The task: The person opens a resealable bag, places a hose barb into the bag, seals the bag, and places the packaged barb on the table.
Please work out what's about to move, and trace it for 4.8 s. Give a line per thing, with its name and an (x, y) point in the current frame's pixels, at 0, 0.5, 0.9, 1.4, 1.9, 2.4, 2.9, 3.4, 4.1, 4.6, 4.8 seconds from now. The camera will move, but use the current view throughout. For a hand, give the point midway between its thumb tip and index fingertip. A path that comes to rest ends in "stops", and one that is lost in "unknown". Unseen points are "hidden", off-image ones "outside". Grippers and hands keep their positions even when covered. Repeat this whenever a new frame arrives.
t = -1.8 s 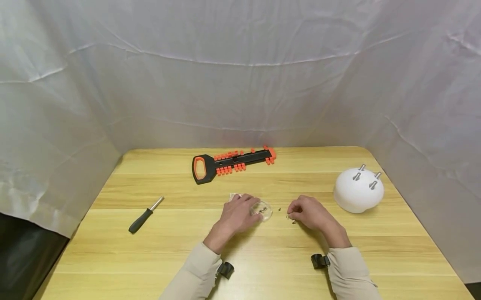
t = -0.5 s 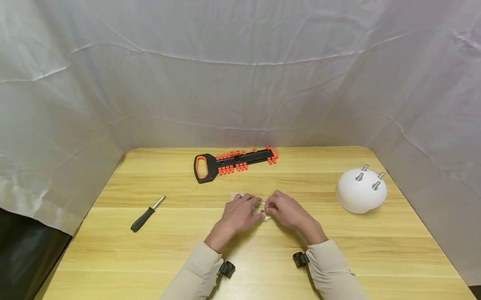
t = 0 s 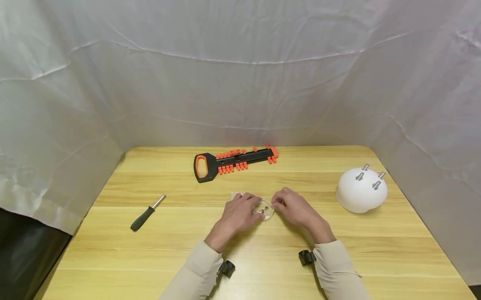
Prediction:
tiny metal hose barb: (281, 209) (281, 209) (281, 208) (281, 209) (278, 209) (267, 209) hidden hidden hidden hidden hidden
right hand: (275, 205) (280, 204) (282, 210) (284, 211) (280, 208) (270, 209) (271, 207) (286, 202) (291, 216) stops

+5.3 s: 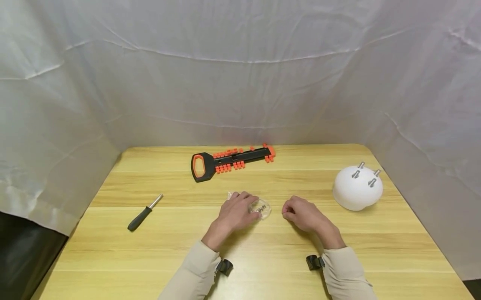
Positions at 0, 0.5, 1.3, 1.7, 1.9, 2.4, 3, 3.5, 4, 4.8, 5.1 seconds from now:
tiny metal hose barb: (283, 215) (277, 208) (262, 209) hidden hidden hidden hidden hidden hidden hidden hidden
tiny metal hose barb: hidden hidden hidden hidden hidden hidden (292, 218) (293, 218) (284, 211) (266, 208) hidden
right hand: (285, 215) (278, 208) (266, 209) (273, 206) (277, 206) (286, 210) (293, 217) (295, 218) (286, 211) (269, 209) (266, 210)

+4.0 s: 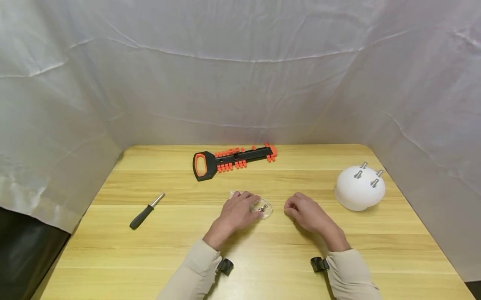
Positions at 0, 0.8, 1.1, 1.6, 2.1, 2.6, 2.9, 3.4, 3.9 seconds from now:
tiny metal hose barb: (286, 211) (267, 208) hidden hidden hidden hidden hidden hidden hidden
right hand: (287, 211) (270, 209) (268, 210) (278, 204) (288, 208) (294, 215) (295, 221) (295, 222) (289, 215)

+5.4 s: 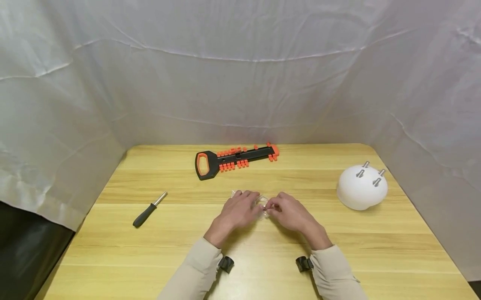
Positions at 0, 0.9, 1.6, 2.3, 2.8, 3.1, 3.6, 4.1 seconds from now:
clear resealable plastic bag: (262, 205) (251, 206) (252, 208) (256, 214) (262, 217) (266, 218) (267, 213) (268, 203)
left hand: (262, 199) (240, 191) (237, 195) (237, 208) (242, 221) (248, 230) (250, 227) (252, 222)
right hand: (268, 212) (269, 217) (270, 219) (280, 214) (280, 206) (279, 200) (280, 192) (281, 187)

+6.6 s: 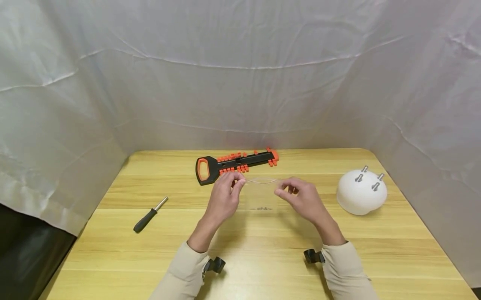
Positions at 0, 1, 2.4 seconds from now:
left hand: (247, 181) (248, 182) (258, 187)
right hand: (277, 191) (275, 184) (265, 189)

